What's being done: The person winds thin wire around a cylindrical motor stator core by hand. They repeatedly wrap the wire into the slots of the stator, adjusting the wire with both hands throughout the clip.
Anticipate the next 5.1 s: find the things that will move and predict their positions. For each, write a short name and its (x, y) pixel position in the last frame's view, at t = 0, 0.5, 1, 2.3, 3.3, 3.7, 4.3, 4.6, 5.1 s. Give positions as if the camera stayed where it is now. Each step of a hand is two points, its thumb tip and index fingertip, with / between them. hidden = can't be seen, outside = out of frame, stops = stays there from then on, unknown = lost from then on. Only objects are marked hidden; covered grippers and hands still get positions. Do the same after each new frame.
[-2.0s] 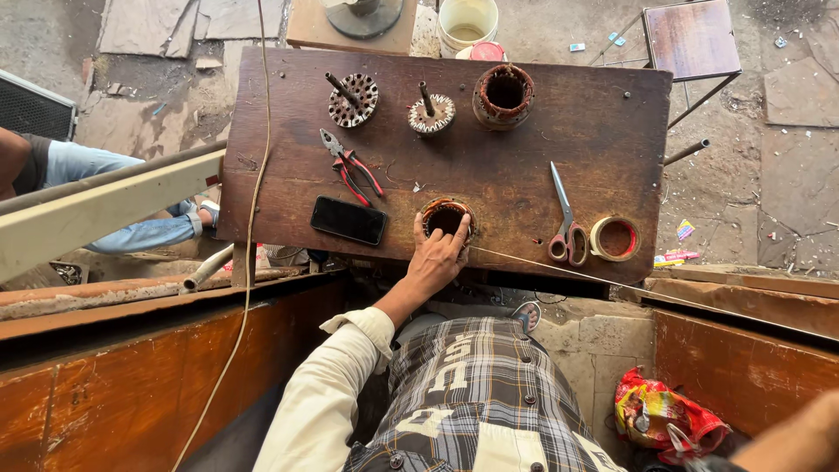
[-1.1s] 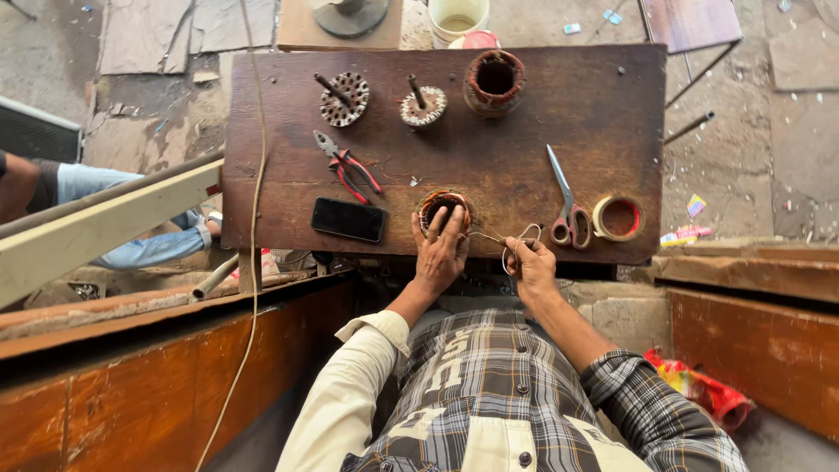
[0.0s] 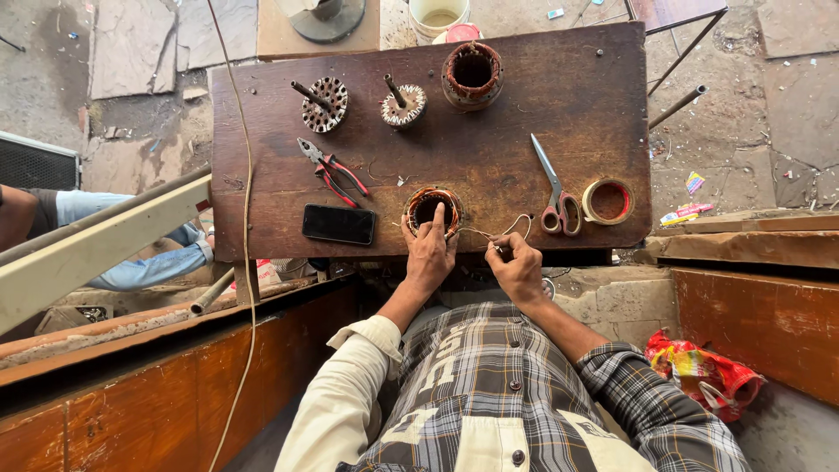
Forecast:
small stator with bright copper windings: (433, 212) (433, 214) (428, 216) (430, 210) (431, 208) (430, 207) (426, 208) (425, 208) (416, 203)
thin white binding thread: (498, 235) (505, 230) (457, 231) (457, 234) (455, 230) (452, 223) (452, 212) stops
left hand: (457, 237)/(437, 202) (457, 236)/(433, 201) (455, 234)/(431, 205) (449, 237)/(449, 230) (454, 233)/(448, 223) (451, 233)/(445, 227) (445, 231)/(440, 228) (444, 231)/(438, 228) (431, 231)/(425, 228)
right hand: (490, 246)/(496, 246) (471, 230)/(474, 232) (451, 216)/(450, 210) (458, 227)/(464, 228) (458, 226)/(478, 231) (447, 209)/(471, 215) (452, 201)/(458, 203) (447, 203)/(453, 205) (442, 207)/(453, 206)

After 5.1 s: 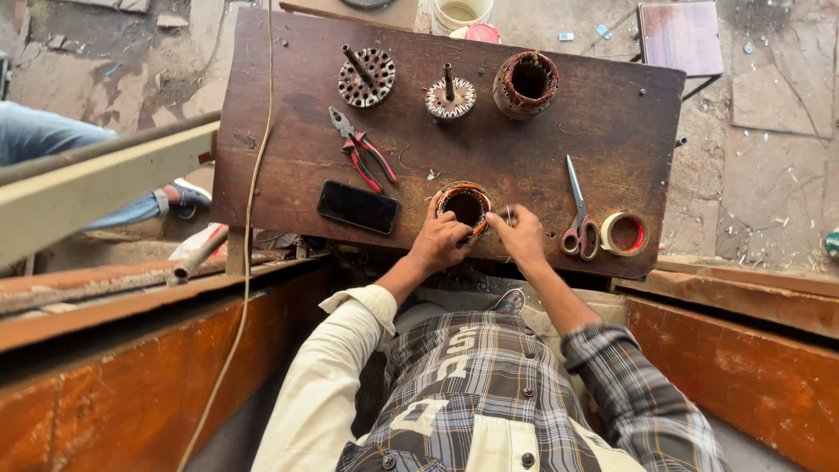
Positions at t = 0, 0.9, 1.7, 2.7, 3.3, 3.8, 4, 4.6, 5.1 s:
small stator with bright copper windings: (463, 208) (456, 200) (494, 211) (465, 205) (472, 211) stops
thin white binding thread: (492, 220) (562, 299) (543, 247) (499, 241) (507, 242) (503, 246) (494, 245) (509, 235) (501, 235)
left hand: (474, 240)/(468, 235) (464, 232)/(483, 204) (499, 240)/(519, 211) (472, 236)/(474, 198) (476, 240)/(481, 205) (474, 242)/(478, 207) (473, 242)/(477, 206) (476, 240)/(480, 203) (476, 241)/(496, 214)
right hand: (489, 217)/(498, 219) (672, 368)/(678, 367) (546, 221)/(542, 219) (508, 248)/(507, 251) (515, 252)/(520, 253) (507, 257)/(510, 257) (498, 243)/(495, 248) (547, 244)/(549, 241) (507, 244)/(520, 230)

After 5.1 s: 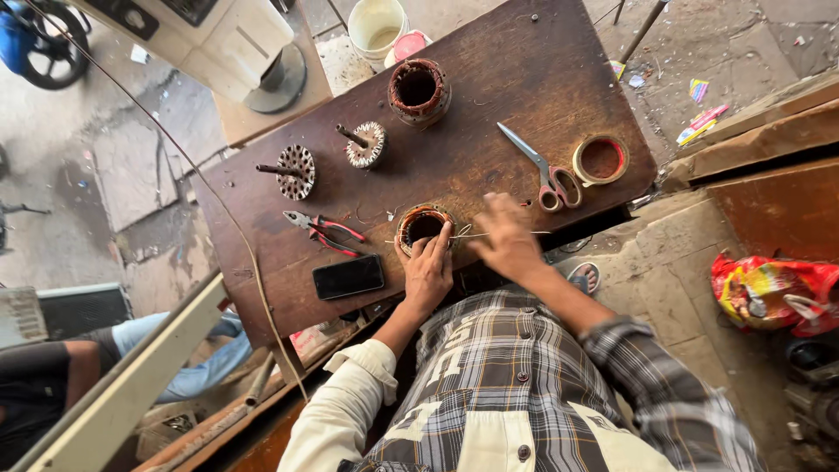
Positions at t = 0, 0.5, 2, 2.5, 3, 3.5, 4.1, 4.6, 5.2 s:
thin white binding thread: (468, 236) (468, 240) (579, 219) (460, 237) (483, 233) (486, 235) (478, 236) (484, 243) (477, 240)
left hand: (449, 254)/(447, 222) (447, 254)/(445, 221) (454, 245)/(454, 224) (454, 247)/(438, 221) (454, 248)/(429, 220) (454, 252)/(434, 221) (454, 251)/(433, 220) (453, 251)/(433, 226) (452, 252)/(426, 222)
right hand: (479, 241)/(484, 221) (467, 218)/(470, 235) (714, 188)/(719, 186) (461, 216)/(460, 217) (495, 238)/(498, 241) (485, 244)/(488, 249) (470, 239)/(472, 241) (479, 219)/(476, 221) (460, 234)/(462, 238)

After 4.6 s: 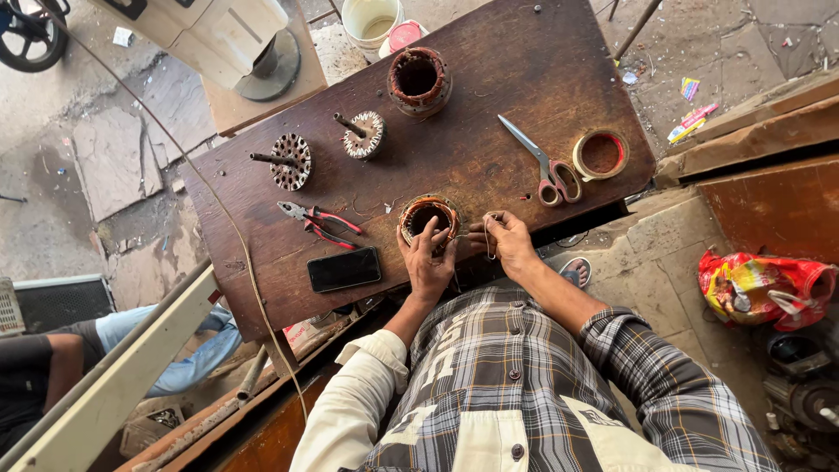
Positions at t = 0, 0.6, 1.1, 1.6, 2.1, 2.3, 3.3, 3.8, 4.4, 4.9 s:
thin white binding thread: (486, 235) (479, 232) (436, 235) (440, 239) (437, 236) (477, 248) (483, 228) (494, 213) (497, 222) (494, 226)
left hand: (455, 242)/(434, 216) (453, 243)/(428, 212) (449, 243)/(423, 211) (456, 244)/(413, 211) (454, 243)/(412, 212) (453, 242)/(419, 211) (453, 241)/(424, 212) (451, 241)/(439, 218) (455, 240)/(441, 216) (455, 242)/(425, 214)
right hand: (482, 210)/(479, 212) (462, 225)/(463, 229) (443, 233)/(445, 228) (446, 235)/(446, 231) (440, 224)/(445, 222) (498, 207)/(471, 232) (509, 210)/(500, 208) (452, 223)/(450, 212) (454, 224)/(454, 232) (494, 232)/(499, 237)

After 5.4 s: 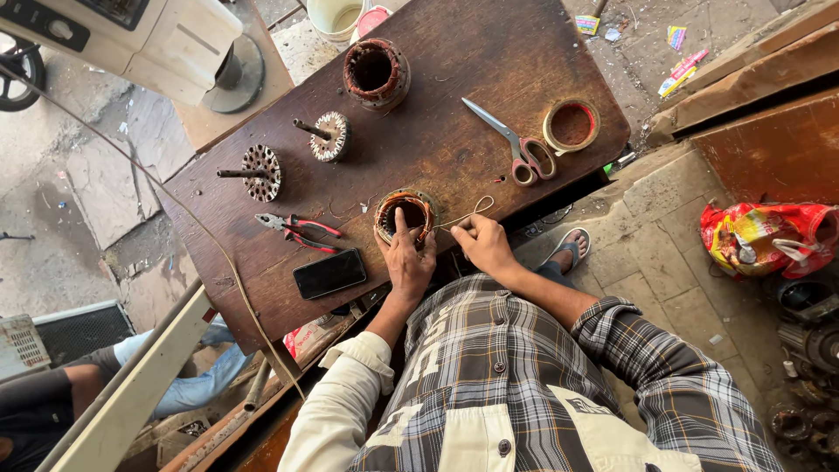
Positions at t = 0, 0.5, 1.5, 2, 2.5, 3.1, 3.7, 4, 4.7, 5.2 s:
thin white binding thread: (468, 215) (442, 230) (443, 220) (426, 231) (448, 218) (434, 225) (425, 227) (426, 226) (513, 185) (438, 222)
left hand: (431, 236)/(394, 209) (429, 232)/(397, 208) (426, 232)/(395, 207) (426, 231)/(396, 207) (421, 232)/(409, 214) (420, 233)/(414, 228) (418, 230)/(412, 226) (424, 229)/(415, 220) (424, 236)/(421, 208) (423, 231)/(407, 207)
right hand: (452, 227)/(457, 232) (442, 241)/(432, 237) (450, 205)/(439, 193) (428, 225)/(427, 220) (458, 219)/(468, 193) (440, 203)/(447, 219) (428, 226)/(450, 228) (429, 222)/(449, 218) (625, 117)/(621, 117) (433, 204)/(437, 202)

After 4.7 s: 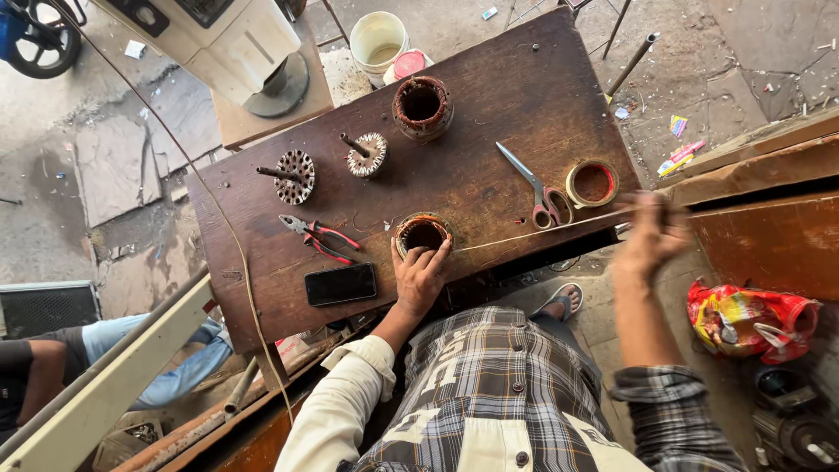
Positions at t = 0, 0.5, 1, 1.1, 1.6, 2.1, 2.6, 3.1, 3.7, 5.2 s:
thin white binding thread: (537, 232) (461, 255) (473, 261) (473, 260) (469, 258) (464, 256) (437, 241) (433, 249) (486, 253) (459, 264)
left hand: (445, 266)/(449, 239) (445, 261)/(436, 236) (448, 258)/(427, 231) (449, 258)/(430, 232) (449, 260)/(430, 233) (444, 261)/(425, 234) (443, 259)/(418, 232) (445, 260)/(408, 233) (438, 263)/(438, 250) (441, 262)/(441, 254)
right hand: (651, 190)/(646, 188) (460, 237)/(464, 236) (491, 252)/(494, 254) (491, 252)/(494, 254) (466, 227)/(465, 230) (464, 227)/(462, 229) (437, 249)/(438, 240) (435, 239)/(434, 231) (531, 208)/(528, 213) (469, 280)/(471, 279)

